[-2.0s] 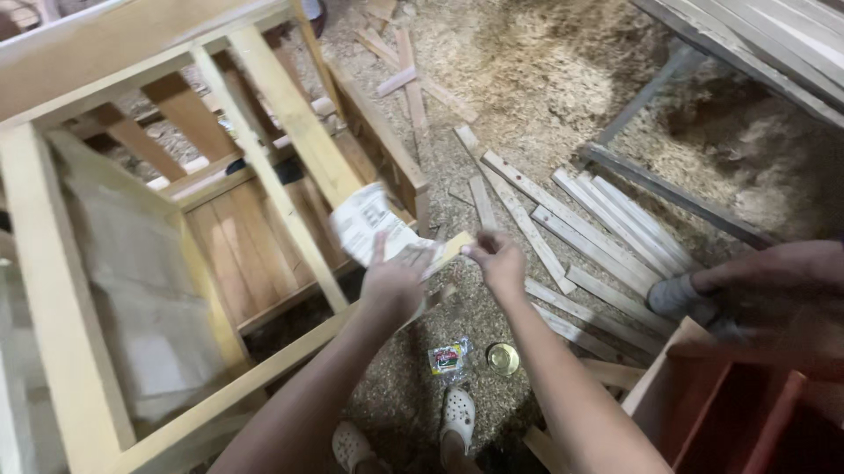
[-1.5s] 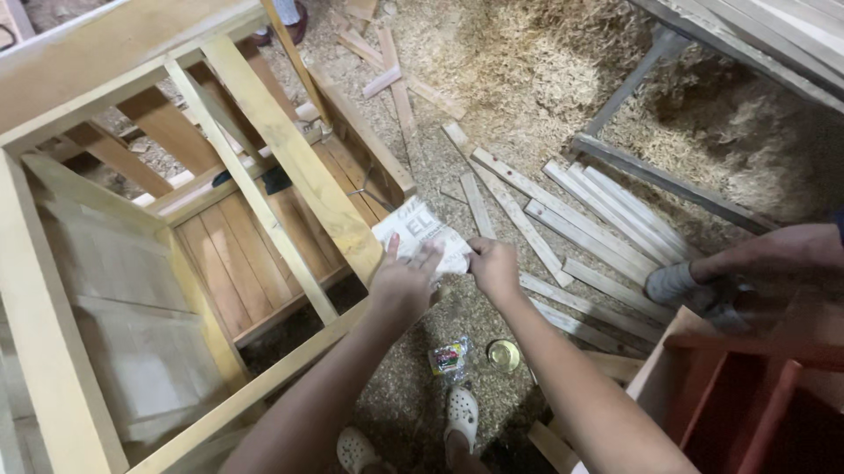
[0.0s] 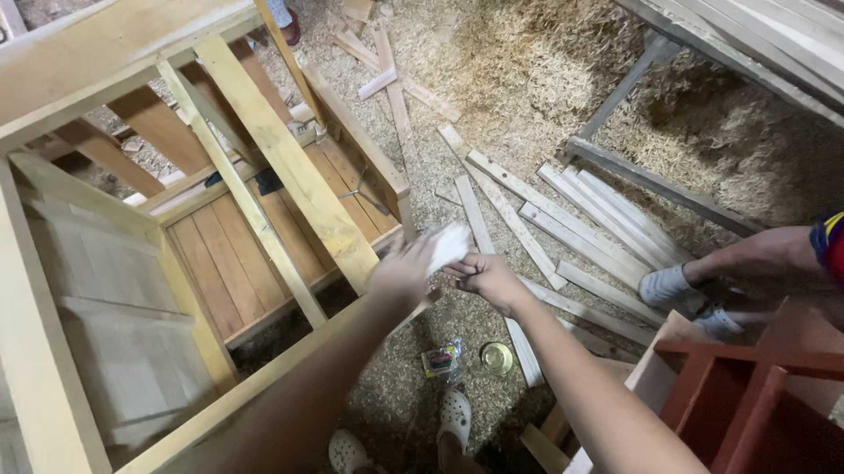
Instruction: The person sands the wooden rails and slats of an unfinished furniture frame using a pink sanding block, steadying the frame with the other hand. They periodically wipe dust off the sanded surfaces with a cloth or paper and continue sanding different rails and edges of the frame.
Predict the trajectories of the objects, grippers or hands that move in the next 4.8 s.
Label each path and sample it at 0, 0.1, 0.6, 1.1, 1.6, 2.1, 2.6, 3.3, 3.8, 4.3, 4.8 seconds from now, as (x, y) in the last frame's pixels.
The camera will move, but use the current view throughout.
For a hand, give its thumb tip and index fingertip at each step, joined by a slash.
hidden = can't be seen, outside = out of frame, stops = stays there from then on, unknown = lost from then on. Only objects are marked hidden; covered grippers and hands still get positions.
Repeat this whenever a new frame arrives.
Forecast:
maroon sandpaper sheet with white printed back: (443, 248) (415, 239) (383, 150) (370, 235) (393, 228) (394, 227) (278, 295) (248, 259) (263, 267) (274, 263) (292, 274)
left hand: (439, 280)/(438, 236) (426, 285)/(429, 245) (383, 190)/(393, 159) (431, 291)/(434, 246) (446, 264)/(458, 237) (457, 257)/(463, 231) (316, 289)/(322, 269) (307, 258)/(306, 243) (315, 266)/(313, 256) (300, 257)/(305, 247) (320, 264)/(286, 249)
right hand: (461, 283)/(447, 265) (462, 286)/(445, 262) (461, 258)/(448, 241) (461, 229)/(438, 230) (485, 224)/(453, 239) (482, 216)/(457, 236) (347, 260)/(348, 235) (340, 264)/(332, 232) (342, 264)/(333, 231) (341, 266)/(330, 232) (341, 262)/(326, 225)

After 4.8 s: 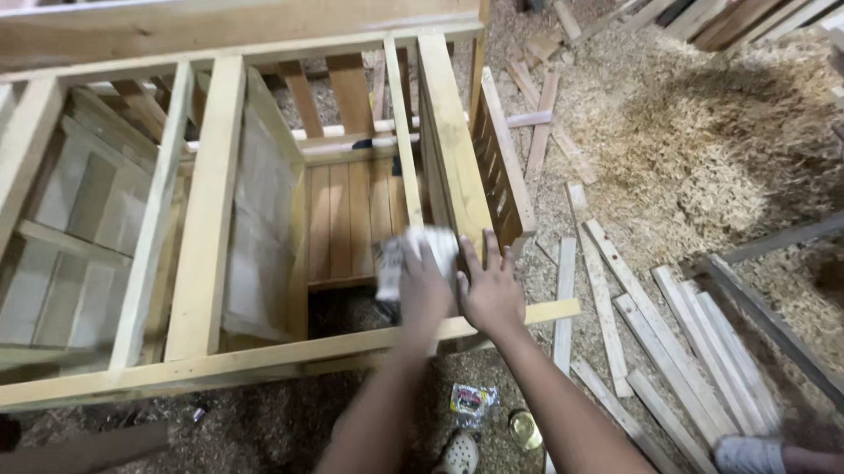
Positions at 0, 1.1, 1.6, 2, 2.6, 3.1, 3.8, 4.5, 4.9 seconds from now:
maroon sandpaper sheet with white printed back: (411, 261) (423, 201) (422, 205) (424, 222) (423, 230) (417, 237) (432, 217) (424, 148) (430, 141)
left hand: (440, 264)/(416, 237) (428, 223)/(408, 202) (431, 231)/(412, 205) (426, 240)/(415, 226) (431, 229)/(434, 231) (407, 227)/(407, 219) (398, 180)/(417, 180) (401, 127)/(412, 123) (396, 116)/(408, 112)
right hand: (464, 273)/(466, 234) (467, 268)/(469, 236) (466, 269)/(468, 235) (467, 271)/(468, 236) (467, 270)/(468, 236) (468, 269)/(468, 234) (444, 167)/(453, 141) (434, 117)/(438, 93) (445, 108)/(446, 88)

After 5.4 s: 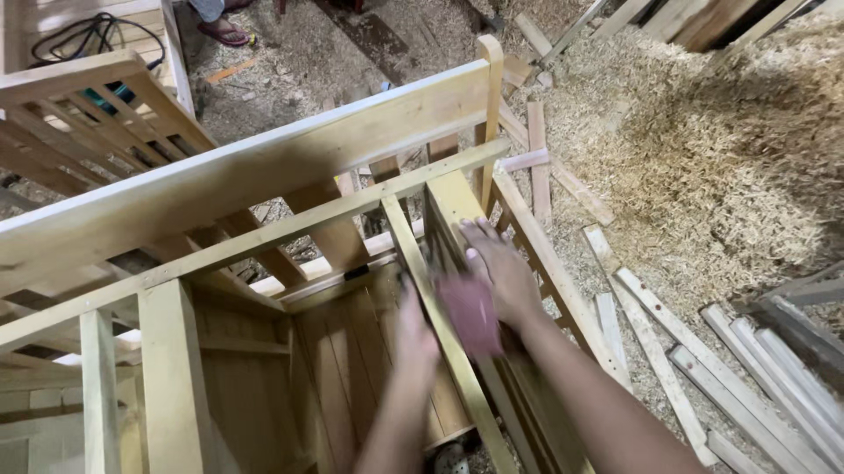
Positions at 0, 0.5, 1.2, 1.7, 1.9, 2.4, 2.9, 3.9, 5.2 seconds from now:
maroon sandpaper sheet with white printed back: (466, 311) (483, 351) (442, 242) (442, 247) (510, 413) (511, 398) (502, 373) (452, 276) (509, 382)
left hand: (402, 268)/(422, 260) (401, 271)/(426, 260) (370, 221)/(404, 210) (375, 219)/(404, 215) (417, 312)/(450, 310) (414, 313)/(448, 313) (413, 299)/(418, 299) (389, 217)/(404, 228) (450, 352)/(448, 342)
right hand: (472, 252)/(465, 225) (470, 253)/(460, 226) (472, 250)/(469, 238) (476, 255)/(471, 238) (475, 253)/(462, 230) (474, 251)/(462, 231) (473, 249)/(462, 230) (470, 250)/(458, 234) (483, 288)/(474, 256)

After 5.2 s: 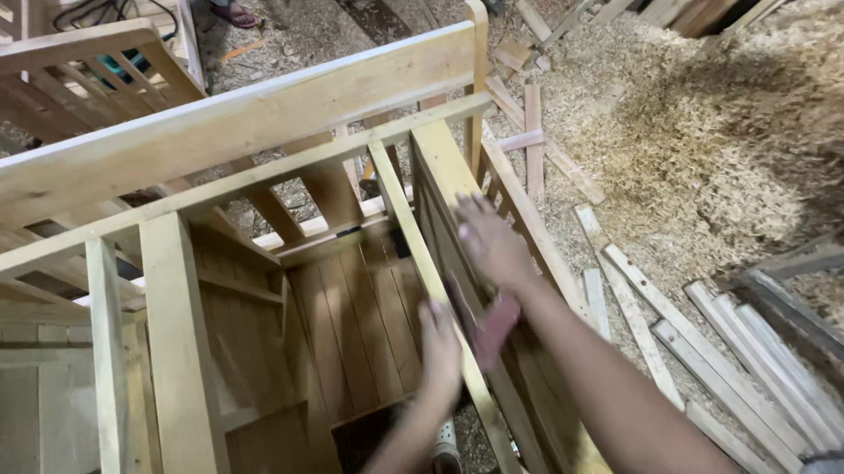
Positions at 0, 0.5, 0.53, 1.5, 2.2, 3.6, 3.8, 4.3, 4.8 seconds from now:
maroon sandpaper sheet with white printed back: (488, 327) (455, 247) (454, 248) (497, 365) (426, 193) (452, 343) (465, 339) (458, 281) (453, 253)
left hand: (434, 295)/(435, 292) (397, 212)/(407, 213) (396, 213)/(407, 212) (432, 324)/(438, 321) (361, 131)/(378, 142) (423, 357)/(427, 330) (430, 311)/(453, 307) (426, 292)/(440, 279) (416, 263)/(436, 253)
right hand: (464, 233)/(458, 205) (495, 283)/(486, 250) (495, 283)/(484, 250) (473, 257)/(464, 232) (467, 233)/(461, 213) (516, 374)/(517, 347) (517, 361)/(517, 339) (521, 358)/(522, 331) (531, 360)/(526, 335)

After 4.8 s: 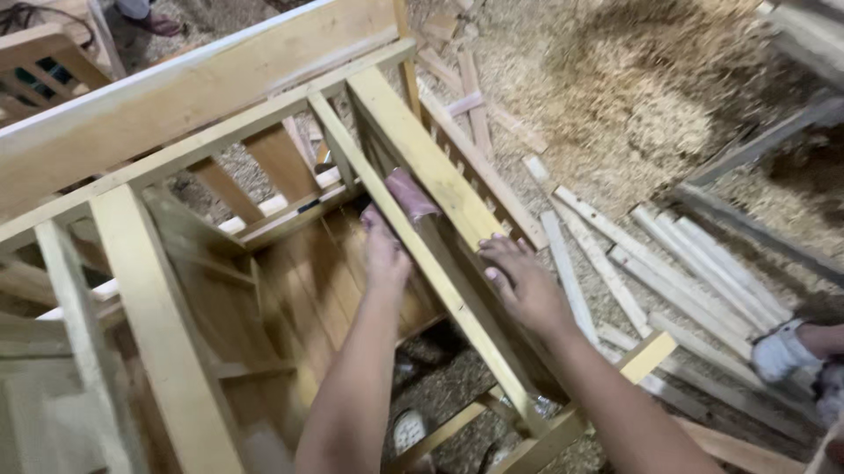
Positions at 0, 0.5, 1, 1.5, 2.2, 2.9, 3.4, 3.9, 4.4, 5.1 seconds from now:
maroon sandpaper sheet with white printed back: (406, 198) (426, 230) (431, 273) (464, 308) (470, 307) (475, 307) (479, 306) (473, 291) (436, 246) (352, 129)
left hand: (373, 212)/(391, 201) (393, 247)/(421, 238) (397, 273)/(429, 264) (427, 311)/(460, 309) (440, 314)/(459, 307) (430, 306)/(441, 292) (434, 308)/(471, 302) (423, 291)/(448, 276) (394, 254)/(425, 241) (299, 120)/(327, 130)
right hand: (488, 268)/(482, 252) (492, 267)/(481, 254) (516, 323)/(508, 282) (522, 333)/(516, 292) (512, 334)/(514, 287) (518, 331)/(511, 290) (523, 328)/(514, 291) (520, 297)/(505, 271) (484, 279)/(482, 242) (408, 203)/(405, 170)

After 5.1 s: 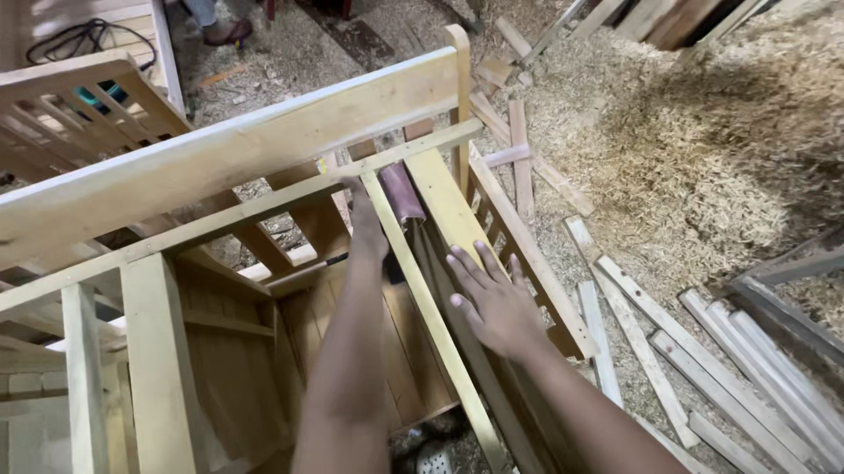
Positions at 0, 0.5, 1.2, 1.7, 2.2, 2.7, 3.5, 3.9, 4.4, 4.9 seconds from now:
maroon sandpaper sheet with white printed back: (400, 192) (406, 204) (273, 148) (355, 195) (386, 239) (403, 249) (383, 190) (427, 280) (432, 325) (429, 353)
left hand: (347, 183)/(374, 187) (371, 189)/(385, 192) (355, 218)/(344, 191) (400, 226)/(397, 203) (415, 259)/(413, 247) (423, 240)/(406, 215) (403, 204)/(397, 202) (438, 276)/(427, 259) (464, 350)/(458, 332) (433, 325)/(430, 308)
right hand: (454, 296)/(453, 255) (453, 300)/(453, 255) (454, 298)/(459, 254) (454, 299)/(460, 256) (457, 298)/(461, 256) (459, 298)/(460, 257) (481, 292)/(465, 259) (477, 290)/(462, 257) (464, 287)/(454, 253) (466, 287)/(455, 252)

